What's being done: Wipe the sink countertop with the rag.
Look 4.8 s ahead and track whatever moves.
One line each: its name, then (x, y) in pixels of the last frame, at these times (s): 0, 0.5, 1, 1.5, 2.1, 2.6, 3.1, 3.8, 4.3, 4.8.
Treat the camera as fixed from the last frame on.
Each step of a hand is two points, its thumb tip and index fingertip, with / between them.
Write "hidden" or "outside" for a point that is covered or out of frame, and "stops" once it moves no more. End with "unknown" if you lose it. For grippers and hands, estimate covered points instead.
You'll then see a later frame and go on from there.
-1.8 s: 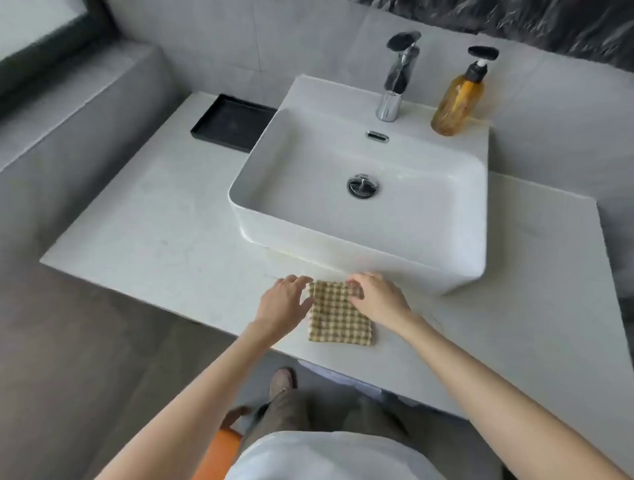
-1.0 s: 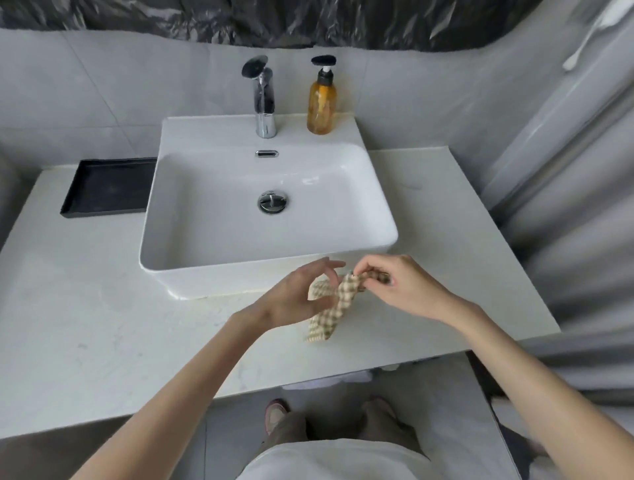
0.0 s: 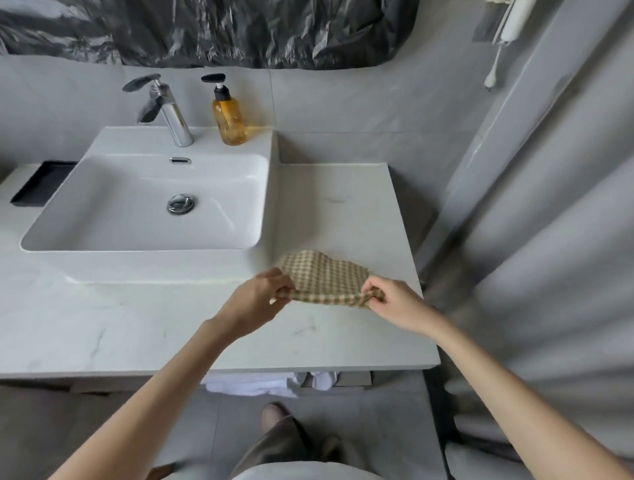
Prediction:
beige checkered rag: (325, 279) (307, 309) (309, 270) (313, 243) (312, 182) (334, 180) (312, 177) (312, 178) (307, 189) (362, 172)
left hand: (290, 296)/(293, 292) (269, 312)/(267, 300) (270, 294)/(274, 277) (294, 263)/(297, 234) (299, 191)/(296, 179) (311, 191)/(313, 188) (270, 184)/(268, 168) (272, 188)/(269, 167) (273, 185)/(269, 166) (273, 190)/(268, 168)
right hand: (370, 300)/(364, 298) (329, 303)/(323, 287) (297, 284)/(291, 266) (316, 255)/(307, 240) (312, 191)/(305, 179) (340, 191)/(333, 177) (293, 189)/(286, 180) (297, 186)/(288, 178) (290, 199)/(281, 194) (348, 178)/(343, 169)

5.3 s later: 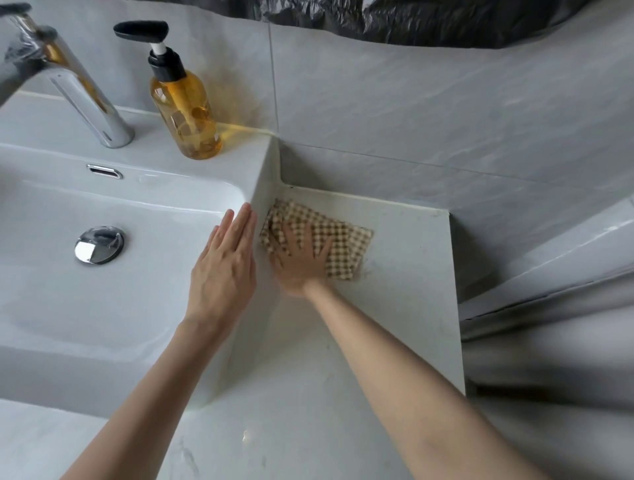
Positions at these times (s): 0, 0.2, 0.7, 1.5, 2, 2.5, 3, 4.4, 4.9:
beige checkered rag: (317, 240) (330, 258) (311, 315) (271, 442) outside (406, 385) (377, 373) outside outside
left hand: (241, 252)/(246, 213) (241, 251)/(246, 214) (226, 286)/(225, 245) (184, 416)/(192, 359) outside outside outside outside outside
right hand: (273, 253)/(271, 232) (311, 275)/(296, 254) (272, 342)/(261, 313) outside/(200, 475) outside (385, 404)/(367, 374) (353, 410)/(326, 389) outside/(51, 434) outside

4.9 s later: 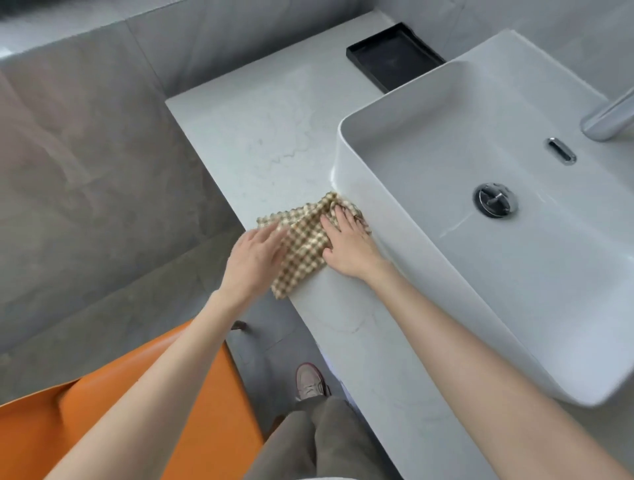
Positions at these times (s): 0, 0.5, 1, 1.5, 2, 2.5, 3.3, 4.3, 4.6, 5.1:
beige checkered rag: (310, 240) (289, 218) (284, 202) (235, 131) (296, 210) (283, 191) (426, 420) (235, 150) (215, 117) (213, 108)
left hand: (280, 248)/(285, 226) (238, 192)/(223, 189) (220, 183)/(210, 175) (187, 145)/(192, 142) (196, 149)/(200, 136) (224, 189)/(221, 180) (290, 294)/(287, 279) (186, 135)/(198, 152) (164, 126)/(172, 130) (208, 126)/(210, 135)
right hand: (325, 242)/(326, 208) (254, 229)/(309, 190) (255, 215)/(310, 177) (208, 138)/(243, 108) (276, 221)/(313, 189) (262, 197)/(292, 169) (392, 429)/(449, 385) (203, 157)/(253, 125) (184, 122)/(232, 93) (238, 118)/(229, 99)

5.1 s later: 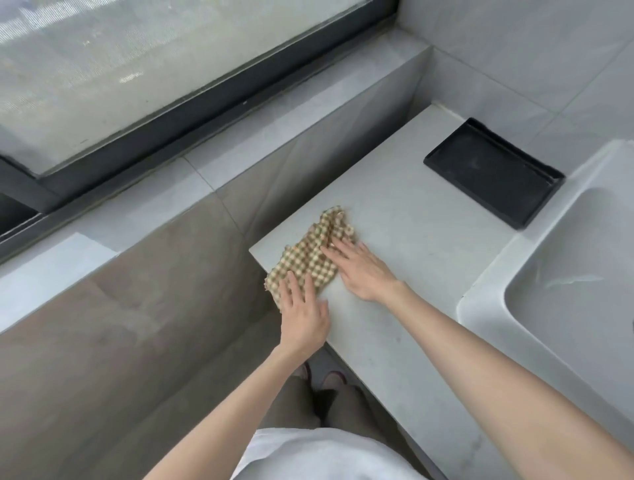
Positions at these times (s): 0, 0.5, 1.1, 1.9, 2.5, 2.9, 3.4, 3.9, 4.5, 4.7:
beige checkered rag: (309, 257) (315, 244) (381, 188) (442, 198) (448, 204) (476, 228) (466, 240) (372, 203) (386, 265) (364, 269)
left hand: (319, 291)/(304, 281) (308, 251)/(305, 235) (367, 192)/(378, 185) (416, 183)/(431, 183) (367, 170)/(381, 165) (368, 171)/(381, 164) (361, 183)/(374, 171) (328, 186)/(343, 172) (317, 211)/(336, 196) (315, 220)/(336, 203)
right hand: (339, 264)/(323, 242) (336, 264)/(330, 248) (390, 207)/(393, 192) (462, 221)/(479, 214) (426, 205)/(438, 189) (450, 229)/(480, 223) (441, 237)/(474, 233) (343, 204)/(359, 187) (356, 259)/(376, 243) (342, 277)/(354, 255)

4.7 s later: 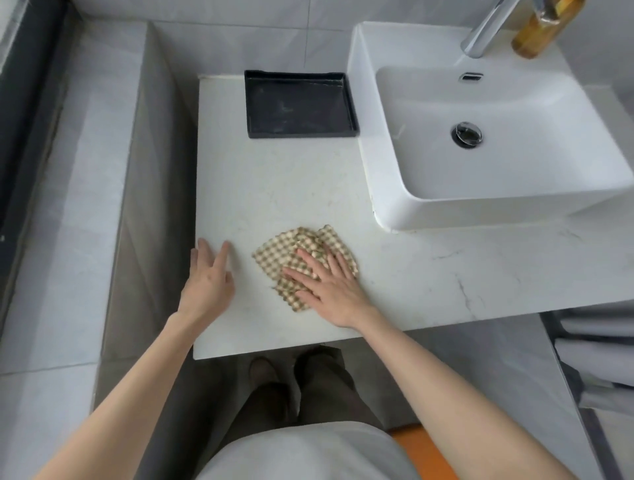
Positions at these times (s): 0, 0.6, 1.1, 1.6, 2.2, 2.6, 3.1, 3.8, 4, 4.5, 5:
beige checkered rag: (305, 264) (332, 283) (237, 232) (213, 140) (216, 103) (221, 188) (306, 315) (376, 261) (449, 258) (573, 245) (548, 192)
left hand: (222, 269)/(223, 237) (208, 279)/(206, 246) (195, 288)/(192, 256) (195, 226)/(201, 201) (190, 217)/(185, 197) (186, 279)/(168, 251) (214, 358)/(215, 314) (324, 279)/(322, 247) (376, 246)/(365, 217) (457, 211)/(416, 191) (408, 209)/(406, 180)
right hand: (297, 287)/(286, 261) (310, 320)/(302, 282) (217, 265)/(211, 233) (195, 162)/(196, 137) (196, 120)/(199, 97) (209, 213)/(197, 195) (298, 343)/(280, 320) (379, 288)/(358, 261) (448, 280)/(432, 257) (549, 247)/(555, 229) (550, 219)/(530, 191)

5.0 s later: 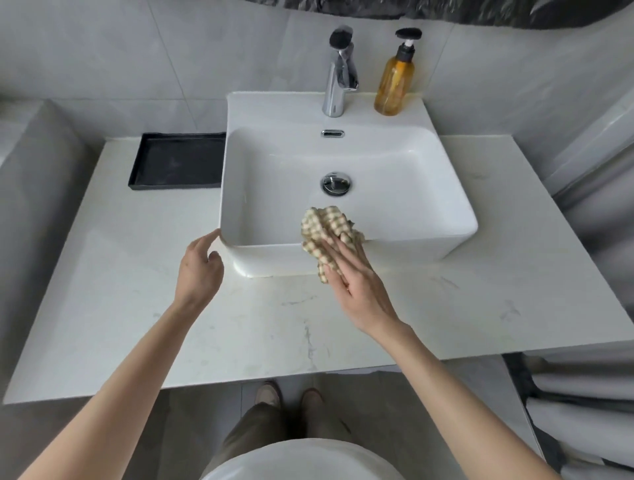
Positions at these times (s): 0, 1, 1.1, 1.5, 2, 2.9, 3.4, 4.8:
beige checkered rag: (330, 239) (384, 241) (422, 238) (448, 198) (433, 148) (309, 108) (302, 97) (241, 95)
left hand: (209, 255)/(219, 227) (286, 234)/(294, 209) (315, 233)/(323, 209) (384, 211)/(381, 192) (361, 188)/(355, 171) (237, 153)/(225, 133) (224, 147)/(235, 144) (224, 171)/(219, 143)
right hand: (325, 265)/(321, 237) (390, 242)/(389, 235) (430, 237)/(428, 233) (456, 207)/(463, 175) (438, 164)/(443, 133) (311, 135)/(309, 107) (292, 110)/(302, 93) (245, 108)/(238, 88)

